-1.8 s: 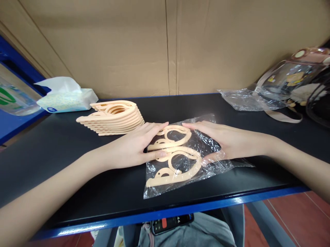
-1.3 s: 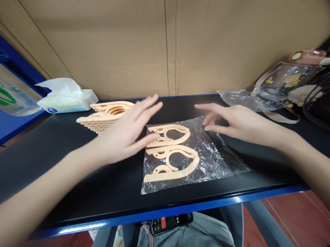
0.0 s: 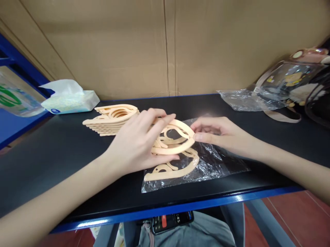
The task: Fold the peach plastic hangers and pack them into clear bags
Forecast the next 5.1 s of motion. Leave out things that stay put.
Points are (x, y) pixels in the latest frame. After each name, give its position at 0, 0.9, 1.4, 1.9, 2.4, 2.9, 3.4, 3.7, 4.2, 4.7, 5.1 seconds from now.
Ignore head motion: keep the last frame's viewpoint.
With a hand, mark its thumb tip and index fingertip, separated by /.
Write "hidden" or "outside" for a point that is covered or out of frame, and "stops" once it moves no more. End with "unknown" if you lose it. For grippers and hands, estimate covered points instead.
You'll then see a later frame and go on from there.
peach folding hanger: (173, 137) (178, 134) (188, 137) (239, 110) (221, 130) (195, 133) (182, 133) (175, 133) stops
left hand: (178, 155)/(173, 115) (173, 151)/(171, 113) (182, 157)/(177, 119) (155, 134)/(160, 123) (144, 132)/(158, 131) (148, 129)/(157, 127) (149, 127)/(153, 128) (151, 127)/(158, 121) (152, 125)/(154, 128) (161, 140)/(162, 124) (160, 144)/(160, 127)
right hand: (191, 137)/(189, 137) (197, 134)/(196, 137) (192, 156)/(178, 121) (236, 119)/(228, 90) (221, 139)/(210, 114) (200, 146)/(191, 122) (197, 144)/(188, 115) (190, 142)/(184, 116) (188, 143)/(184, 119) stops

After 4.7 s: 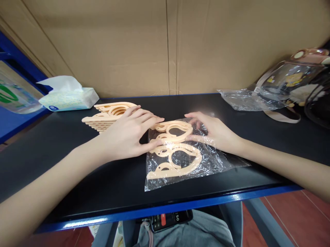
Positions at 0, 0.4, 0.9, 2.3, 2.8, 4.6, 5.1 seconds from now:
clear plastic bag with hangers: (191, 154) (190, 153) (185, 149) (183, 148) (183, 148) (187, 147) (186, 146)
peach folding hanger: (112, 110) (112, 110) (112, 110) (117, 110) (179, 135) (228, 131) (217, 138)
left hand: (161, 138)/(162, 123) (160, 142)/(160, 125) (156, 135)/(163, 124) (124, 121)/(122, 100) (185, 155)/(182, 117) (150, 142)/(155, 134) (149, 143)/(147, 138)
right hand: (187, 140)/(184, 118) (186, 141)/(184, 118) (187, 137)/(183, 118) (204, 124)/(195, 107) (188, 157)/(181, 118) (233, 136)/(226, 123) unknown

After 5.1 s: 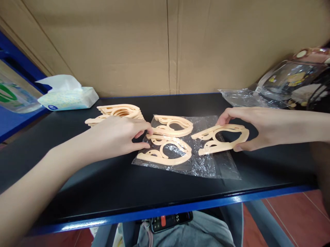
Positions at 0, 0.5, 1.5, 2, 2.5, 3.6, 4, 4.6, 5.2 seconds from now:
peach folding hanger: (218, 139) (205, 147) (174, 150) (175, 152) (170, 151) (168, 150) (169, 151) stops
left hand: (149, 144)/(147, 139) (140, 168)/(128, 159) (141, 160)/(135, 164) (140, 167)/(133, 165) (139, 167)/(132, 162) (132, 162)/(125, 167) (134, 161)/(126, 168) (136, 161)/(126, 166) (154, 148)/(131, 154)

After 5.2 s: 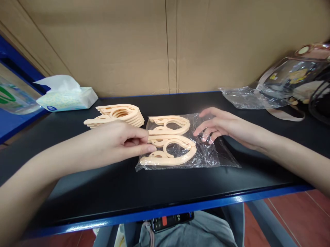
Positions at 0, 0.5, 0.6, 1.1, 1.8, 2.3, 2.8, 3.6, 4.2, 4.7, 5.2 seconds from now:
peach folding hanger: (115, 113) (115, 113) (115, 113) (115, 114) (179, 141) (185, 143) (185, 136) (197, 131) (236, 129) (211, 136) (205, 136)
left hand: (153, 149)/(130, 155) (131, 115)/(125, 96) (128, 118)/(121, 93) (123, 121)/(120, 97) (182, 158)/(181, 120) (186, 163)/(182, 120) (176, 154)/(173, 115) (181, 159)/(174, 105) (170, 155)/(168, 117) (170, 156)/(169, 118) (170, 150)/(171, 120)
right hand: (202, 124)/(201, 118) (204, 126)/(205, 113) (203, 126)/(206, 112) (202, 117)/(207, 110) (193, 161)/(187, 123) (196, 132)/(194, 117) (197, 126)/(198, 114) (196, 149)/(187, 107) (238, 140)/(217, 107) (214, 148)/(195, 113) (209, 151)/(193, 114)

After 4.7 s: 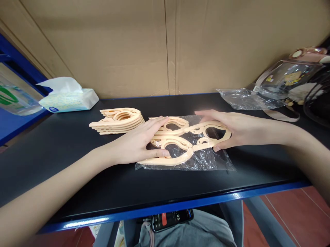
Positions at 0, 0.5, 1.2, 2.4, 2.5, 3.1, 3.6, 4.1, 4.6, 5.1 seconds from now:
clear plastic bag with hangers: (186, 144) (186, 143) (185, 142) (198, 143) (199, 143) (184, 137) stops
peach folding hanger: (209, 135) (203, 135) (179, 134) (188, 136) (188, 136) hidden hidden hidden hidden hidden
left hand: (170, 155)/(169, 118) (170, 149)/(171, 120) (170, 149)/(172, 120) (204, 159)/(203, 136) (204, 158)/(205, 134) (201, 154)/(206, 154) (197, 163)/(192, 164) (196, 165)/(198, 148) (187, 160)/(198, 148) (190, 157)/(199, 147)
right hand: (212, 147)/(194, 114) (207, 150)/(191, 115) (197, 146)/(188, 110) (204, 118)/(199, 104) (205, 112)/(199, 100) (194, 134)/(184, 108) (191, 138)/(177, 122) (193, 138)/(178, 125) (192, 134)/(182, 121) (197, 126)/(186, 114)

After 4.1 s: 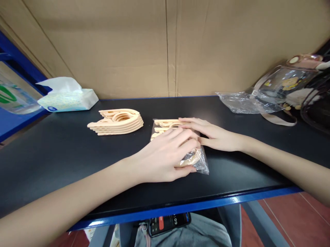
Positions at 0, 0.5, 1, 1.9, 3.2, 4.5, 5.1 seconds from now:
clear plastic bag with hangers: (180, 143) (181, 143) (182, 142) (169, 103) stops
empty clear plastic bag: (246, 103) (246, 103) (246, 103) (241, 100) (200, 133) (197, 137) (200, 141)
left hand: (194, 168)/(196, 151) (185, 163)/(196, 151) (188, 160)/(197, 150) (174, 110)/(180, 103) (161, 127)/(163, 124) (157, 124)/(157, 125) (158, 125)/(165, 122)
right hand: (191, 141)/(177, 128) (191, 137)/(181, 123) (195, 129)/(185, 117) (233, 108)/(242, 98) (190, 177)/(176, 175) (197, 170)/(204, 182) (189, 193)/(187, 183)

